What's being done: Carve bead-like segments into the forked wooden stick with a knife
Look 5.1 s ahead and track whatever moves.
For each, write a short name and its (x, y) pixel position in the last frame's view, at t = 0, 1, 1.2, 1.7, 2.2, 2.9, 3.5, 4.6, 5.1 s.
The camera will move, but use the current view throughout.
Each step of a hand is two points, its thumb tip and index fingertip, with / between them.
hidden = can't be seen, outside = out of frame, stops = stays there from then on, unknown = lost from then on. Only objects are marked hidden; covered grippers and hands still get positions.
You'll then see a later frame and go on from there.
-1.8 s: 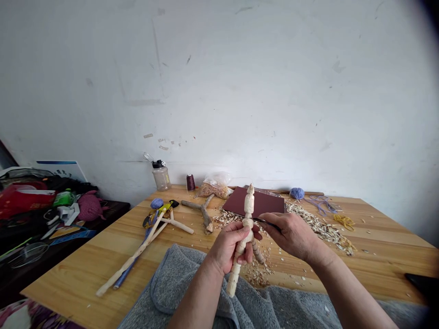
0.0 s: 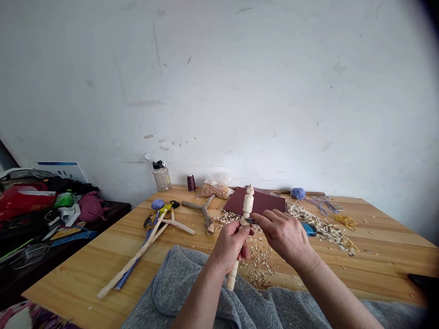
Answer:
carved forked wooden stick: (242, 234) (244, 236) (241, 234) (222, 215) (240, 196) (223, 200) (244, 203) (249, 206) (254, 209)
blue and black utility knife: (280, 226) (275, 225) (277, 220) (282, 235) (273, 234) (270, 233) (277, 232) (282, 237) (281, 242)
left hand: (252, 225)/(252, 232) (244, 219)/(251, 219) (242, 217)/(249, 215) (241, 222)/(245, 214) unknown
right hand: (263, 223)/(253, 217) (263, 223)/(257, 215) (263, 219)/(261, 217) (265, 212)/(262, 211) (265, 210)/(265, 207) (259, 222)/(260, 223) (269, 230)/(268, 226) (278, 233)/(274, 234) (271, 237)/(264, 229)

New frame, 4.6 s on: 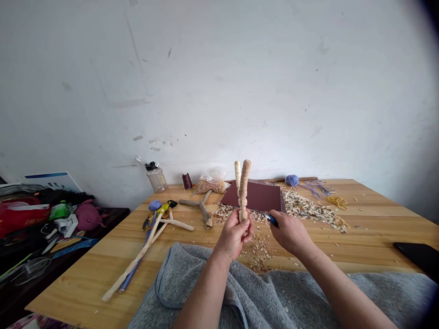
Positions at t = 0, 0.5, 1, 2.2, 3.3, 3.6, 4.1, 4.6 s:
blue and black utility knife: (277, 223) (276, 228) (276, 228) stops
left hand: (251, 219)/(249, 214) (255, 223)/(253, 218) (254, 225)/(250, 220) (259, 232)/(252, 227) (260, 234)/(252, 230) stops
right hand: (272, 220)/(269, 221) (266, 225)/(260, 218) (267, 227)/(256, 220) (265, 229)/(256, 222) (267, 228)/(257, 221) stops

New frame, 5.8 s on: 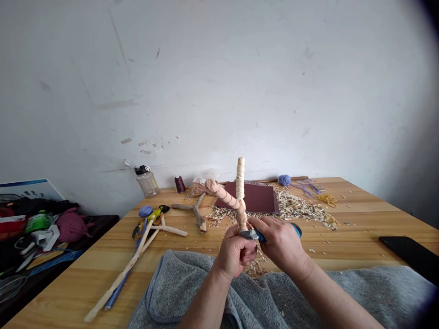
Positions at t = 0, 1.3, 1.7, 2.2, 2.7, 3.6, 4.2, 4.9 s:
carved forked wooden stick: (240, 206) (247, 206) (249, 209) (249, 207) (250, 208) (241, 202) (241, 203) (244, 207)
left hand: (253, 248)/(244, 243) (256, 240)/(248, 237) (255, 238)/(250, 238) (257, 237)/(247, 236) (261, 242)/(249, 239) (253, 231)/(248, 230) (253, 233)/(248, 232) (255, 243)/(247, 239)

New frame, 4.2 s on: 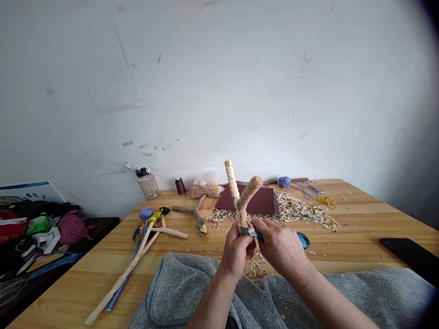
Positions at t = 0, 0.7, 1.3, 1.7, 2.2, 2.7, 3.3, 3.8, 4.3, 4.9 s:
carved forked wooden stick: (241, 205) (244, 208) (247, 207) (257, 213) (258, 215) (259, 215) (256, 211) (253, 207) (242, 203) (251, 207)
blue and black utility knife: (274, 237) (273, 234) (275, 232) (276, 231) (276, 233) (276, 233) (277, 232) (275, 231) (281, 228) (278, 229)
left hand: (253, 235)/(248, 234) (255, 244)/(247, 240) (251, 245)/(248, 238) (257, 252)/(250, 245) (257, 256)/(251, 247) (255, 255)/(251, 246) (262, 242)/(256, 242) (256, 237)/(256, 233) (254, 235)/(246, 234) (256, 242)/(251, 237)
right hand: (260, 233)/(255, 230) (267, 231)/(255, 226) (270, 229)/(256, 224) (270, 230)/(264, 233) (266, 231)/(262, 235) (269, 230)/(262, 235) (270, 228)/(260, 230) (269, 229)/(255, 223) (272, 225)/(259, 218) (274, 225)/(258, 222)

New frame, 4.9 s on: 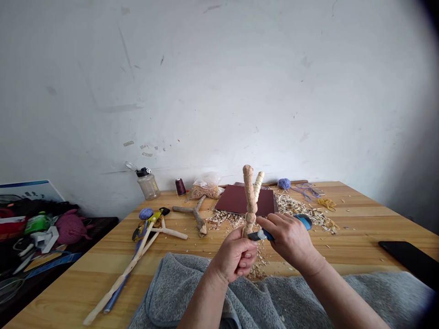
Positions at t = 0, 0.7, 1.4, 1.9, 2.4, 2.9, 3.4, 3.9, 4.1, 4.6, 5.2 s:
carved forked wooden stick: (252, 208) (239, 204) (221, 202) (226, 209) (236, 212) (237, 211) (237, 213) (244, 215) (247, 216) (251, 221) (251, 222)
blue and black utility knife: (279, 230) (273, 226) (267, 230) (270, 238) (270, 238) (270, 239) (267, 239) (267, 239) (268, 237) stops
left hand: (257, 244)/(251, 238) (247, 227)/(245, 227) (235, 224)/(234, 228) (247, 232)/(239, 231) (250, 237)/(244, 237) (249, 237)/(245, 240) (251, 241)/(245, 243) (252, 260)/(242, 252) (264, 260)/(250, 255) (265, 273)/(249, 263) (265, 275)/(245, 264)
right hand: (274, 227)/(259, 223) (259, 222)/(256, 219) (257, 225)/(254, 225) (258, 235)/(251, 228) (262, 236)/(253, 233) (262, 235)/(252, 232) (261, 234)/(249, 230) (258, 233)/(250, 233) (256, 234)/(252, 236) (257, 237)/(255, 238) (256, 237)/(255, 239)

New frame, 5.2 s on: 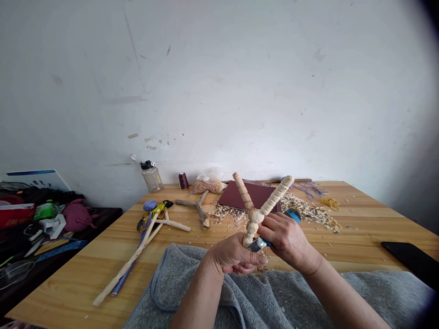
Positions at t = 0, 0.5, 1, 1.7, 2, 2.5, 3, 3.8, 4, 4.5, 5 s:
carved forked wooden stick: (256, 217) (258, 216) (258, 215) (245, 206) (244, 208) (252, 212) (252, 213) (254, 216) (248, 210) (247, 198) (256, 200)
left hand: (269, 267)/(249, 256) (273, 262)/(257, 257) (272, 249)/(262, 251) (268, 243)/(256, 242) (268, 245)/(252, 243) (273, 250)/(261, 246) (276, 251)/(259, 249) (272, 260)/(257, 252) (268, 248)/(256, 244) (255, 231)/(249, 227) (263, 232)/(259, 228)
right hand: (259, 232)/(258, 233) (259, 231)/(259, 233) (260, 229)/(260, 231) (265, 229)/(256, 229) (267, 228)/(255, 228) (263, 232)/(259, 232) (260, 235)/(257, 234) (260, 233)/(257, 235) (263, 232)/(256, 230) (271, 228)/(256, 219) (271, 225)/(260, 218)

